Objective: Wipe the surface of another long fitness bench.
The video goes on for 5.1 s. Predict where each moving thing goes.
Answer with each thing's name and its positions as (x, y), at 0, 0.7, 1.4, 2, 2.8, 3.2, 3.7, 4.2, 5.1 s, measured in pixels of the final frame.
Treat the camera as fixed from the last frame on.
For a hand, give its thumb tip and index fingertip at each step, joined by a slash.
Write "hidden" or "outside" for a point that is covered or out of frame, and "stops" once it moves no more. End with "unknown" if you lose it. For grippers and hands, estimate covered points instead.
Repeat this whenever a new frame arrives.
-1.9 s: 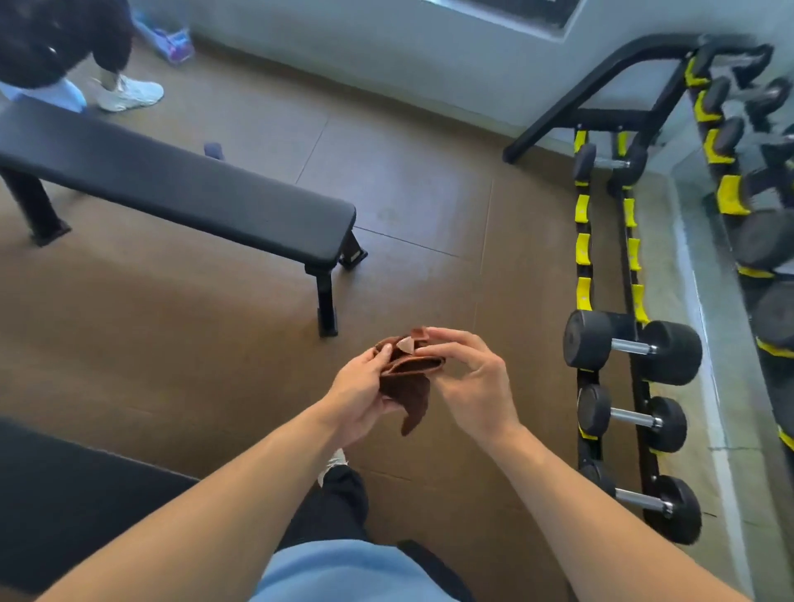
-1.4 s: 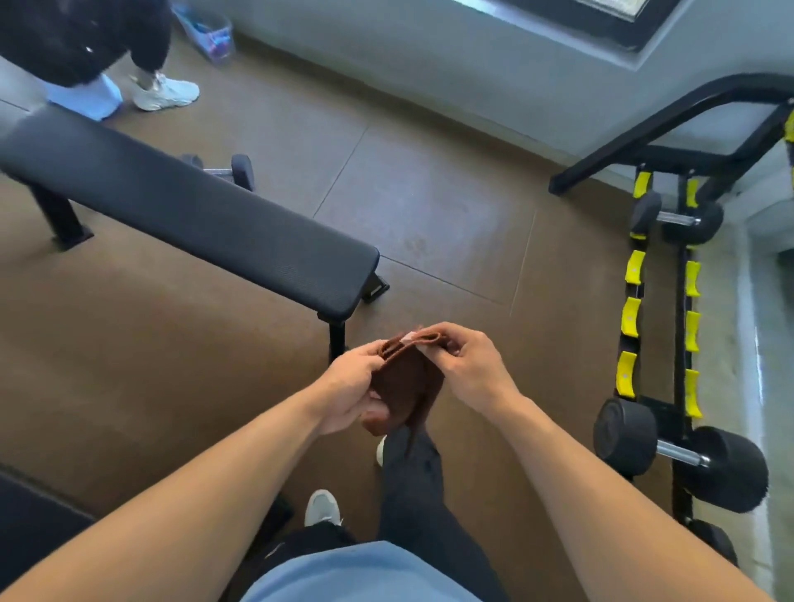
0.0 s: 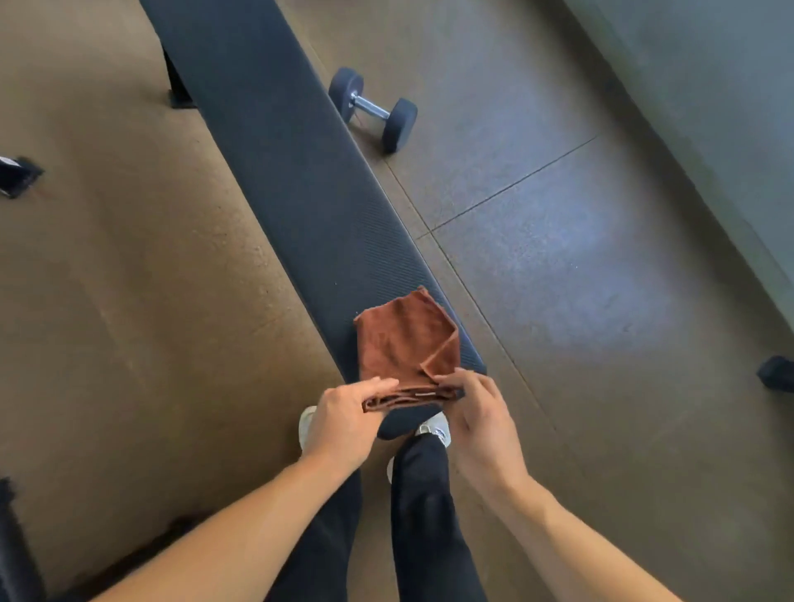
brown cleaning cloth: (406, 349) (395, 357) (381, 331) (407, 337) (365, 285) (385, 370) (335, 289) (357, 298) (311, 253)
left hand: (388, 407)/(397, 377) (345, 341)/(340, 322) (391, 362)/(372, 332) (362, 348)/(352, 339) (309, 339)/(308, 324) (304, 349)/(303, 336) (285, 323)/(279, 304) (309, 296)/(301, 277) (239, 321)/(247, 311)
right hand: (446, 404)/(432, 385) (363, 365)/(388, 332) (393, 321)/(389, 312) (443, 306)/(443, 296) (330, 300)/(341, 265) (364, 409)/(354, 374) (311, 330)/(303, 299) (317, 328)/(315, 293) (285, 268)/(275, 225)

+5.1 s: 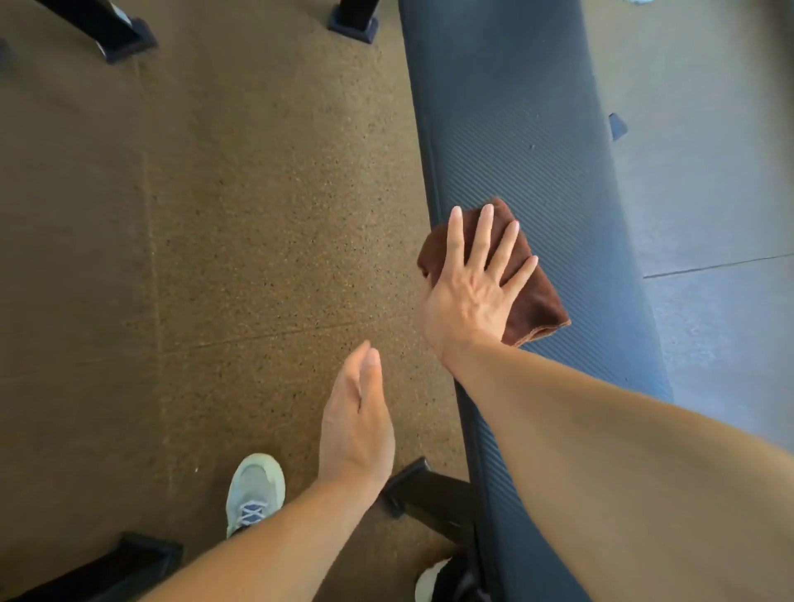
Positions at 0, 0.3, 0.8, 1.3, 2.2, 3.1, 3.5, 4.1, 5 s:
brown cleaning cloth: (494, 273) (489, 272) (514, 529) (523, 558) (448, 187) (434, 113) outside outside outside
left hand: (376, 355)/(370, 328) (312, 373)/(320, 351) (396, 511)/(399, 474) (419, 536)/(417, 496) (313, 213)/(322, 203) outside outside outside outside
right hand: (437, 278)/(462, 210) (438, 282)/(439, 213) (465, 586)/(457, 536) (463, 568)/(490, 508) (404, 215)/(394, 166) (396, 146)/(412, 84) outside outside outside

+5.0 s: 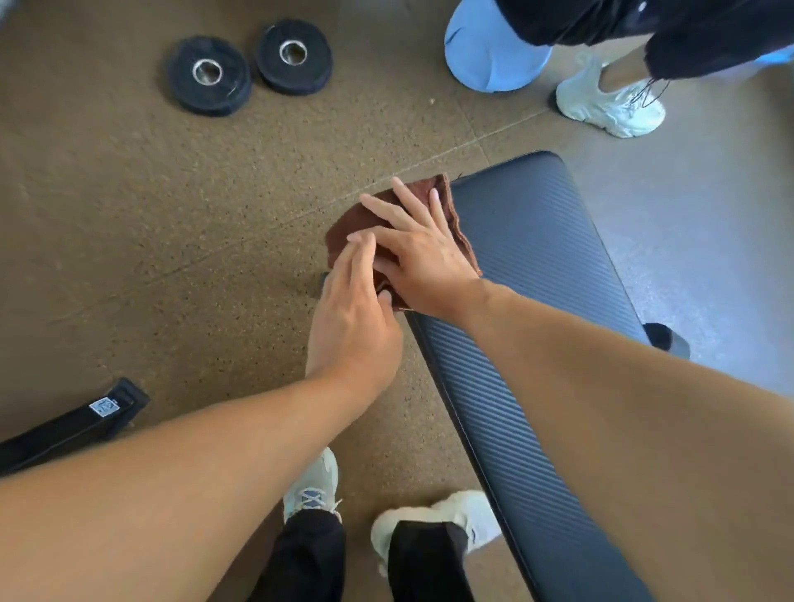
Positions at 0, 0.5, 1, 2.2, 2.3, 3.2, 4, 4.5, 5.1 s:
brown cleaning cloth: (399, 236) (495, 174) (548, 188) (564, 237) (558, 208) (592, 299) (593, 336) (553, 243) (666, 413)
left hand: (378, 292)/(365, 232) (461, 266)/(417, 166) (494, 323)/(452, 172) (500, 321)/(455, 169) (502, 320)/(455, 168) (509, 328)/(464, 171) (455, 340)/(476, 181) (460, 338)/(480, 174) (586, 423)/(675, 289)
right hand: (370, 251)/(354, 234) (508, 164)/(483, 158) (525, 207)/(562, 167) (516, 227)/(555, 199) (533, 186)/(569, 165) (563, 282)/(588, 254) (567, 300)/(599, 288) (519, 241)/(530, 208) (670, 431)/(660, 392)

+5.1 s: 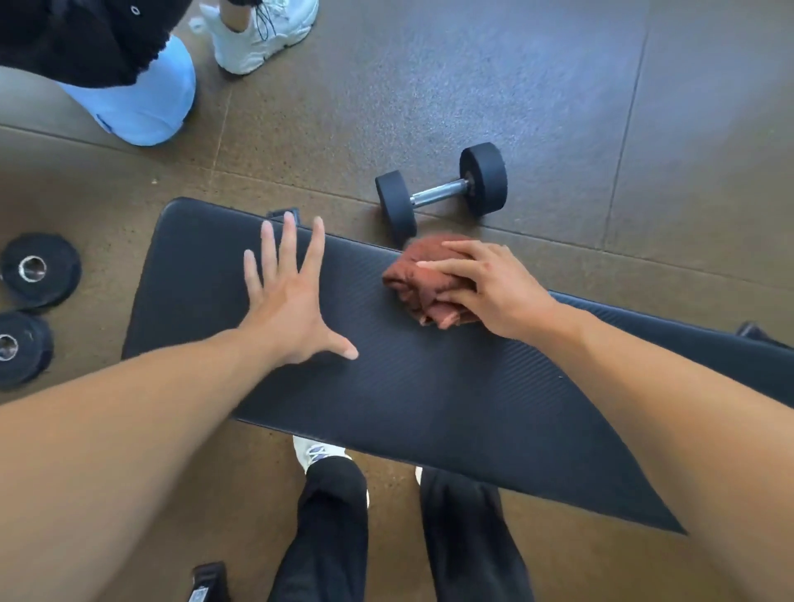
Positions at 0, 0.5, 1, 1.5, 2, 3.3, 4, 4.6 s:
brown cleaning cloth: (432, 281) (428, 282) (538, 301) (513, 303) (477, 362) (286, 346) (206, 308) (479, 342)
left hand: (360, 367)/(319, 217) (419, 374)/(379, 231) (423, 374)/(381, 225) (422, 374)/(384, 227) (411, 381)/(393, 240) (318, 450)/(220, 420) (286, 447)/(231, 415) (458, 490)/(452, 494)
right hand: (440, 293)/(419, 267) (386, 260)/(400, 232) (502, 304)/(510, 275) (481, 322)/(481, 286) (441, 376)/(449, 337) (260, 386)/(250, 346) (175, 339)/(170, 301) (461, 365)/(454, 330)

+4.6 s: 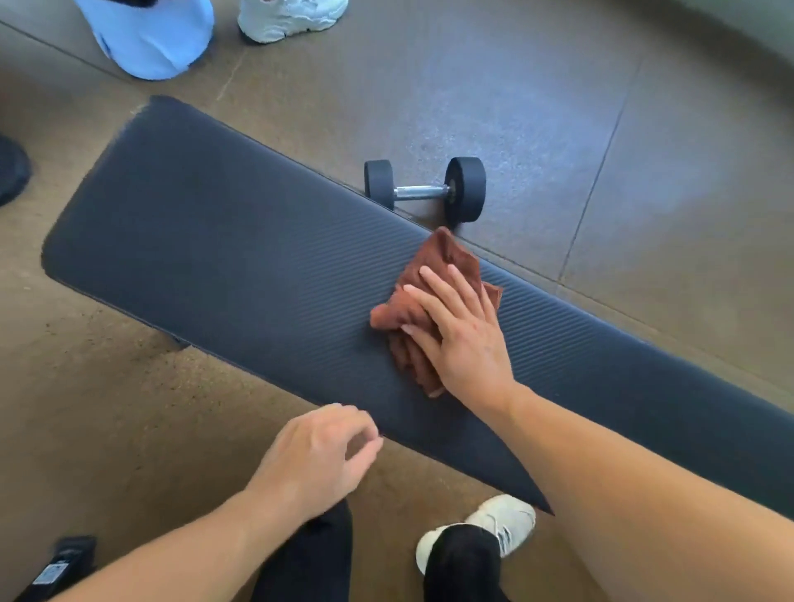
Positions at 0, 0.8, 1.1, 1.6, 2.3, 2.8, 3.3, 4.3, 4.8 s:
brown cleaning cloth: (432, 304) (558, 319) (587, 424) (646, 349) (618, 476) (557, 357) (511, 459) outside outside
left hand: (380, 440)/(373, 446) (479, 370)/(500, 334) (527, 393)/(553, 343) (607, 374)/(602, 329) (522, 464)/(528, 417) (426, 475)/(428, 424) (470, 470)/(464, 420) (695, 508)/(692, 391) outside
right hand: (410, 322)/(409, 289) (559, 301)/(560, 272) (569, 446)/(564, 414) (666, 334)/(661, 314) (598, 490)/(596, 447) (508, 378)/(526, 336) (508, 499)/(490, 463) (757, 478)/(767, 439) outside

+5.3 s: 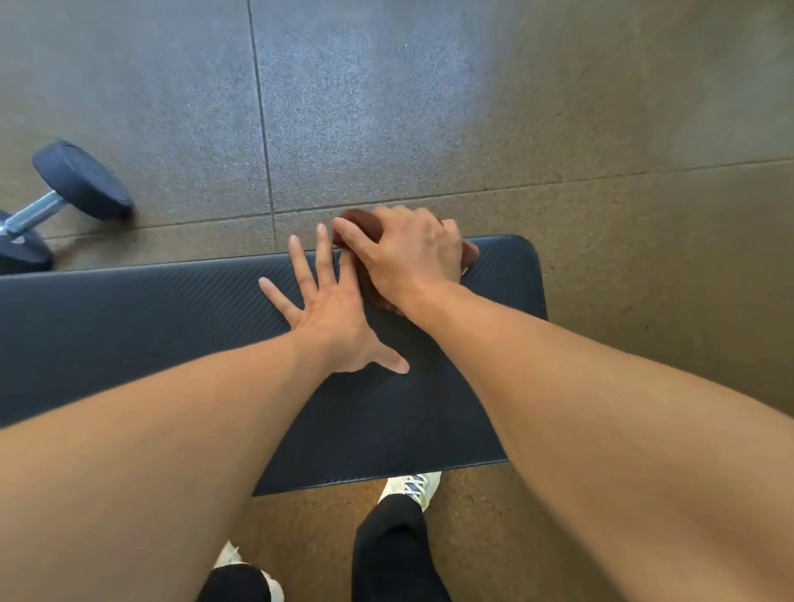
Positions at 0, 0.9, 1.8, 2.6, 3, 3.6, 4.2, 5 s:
brown cleaning cloth: (391, 254) (541, 405) (454, 241) (446, 244) (453, 307) (503, 264) (357, 297) (528, 395)
left hand: (413, 375)/(337, 244) (414, 380)/(352, 235) (419, 370)/(344, 228) (408, 373)/(345, 231) (410, 367)/(343, 232) (410, 362)/(348, 277) (335, 461)/(277, 422) (340, 529)/(265, 510)
right hand: (334, 221)/(369, 239) (557, 384)/(566, 383) (425, 242)/(441, 228) (415, 241)/(426, 223) (430, 361)/(421, 325) (496, 248)/(515, 216) (331, 336)/(323, 289) (515, 391)/(553, 366)

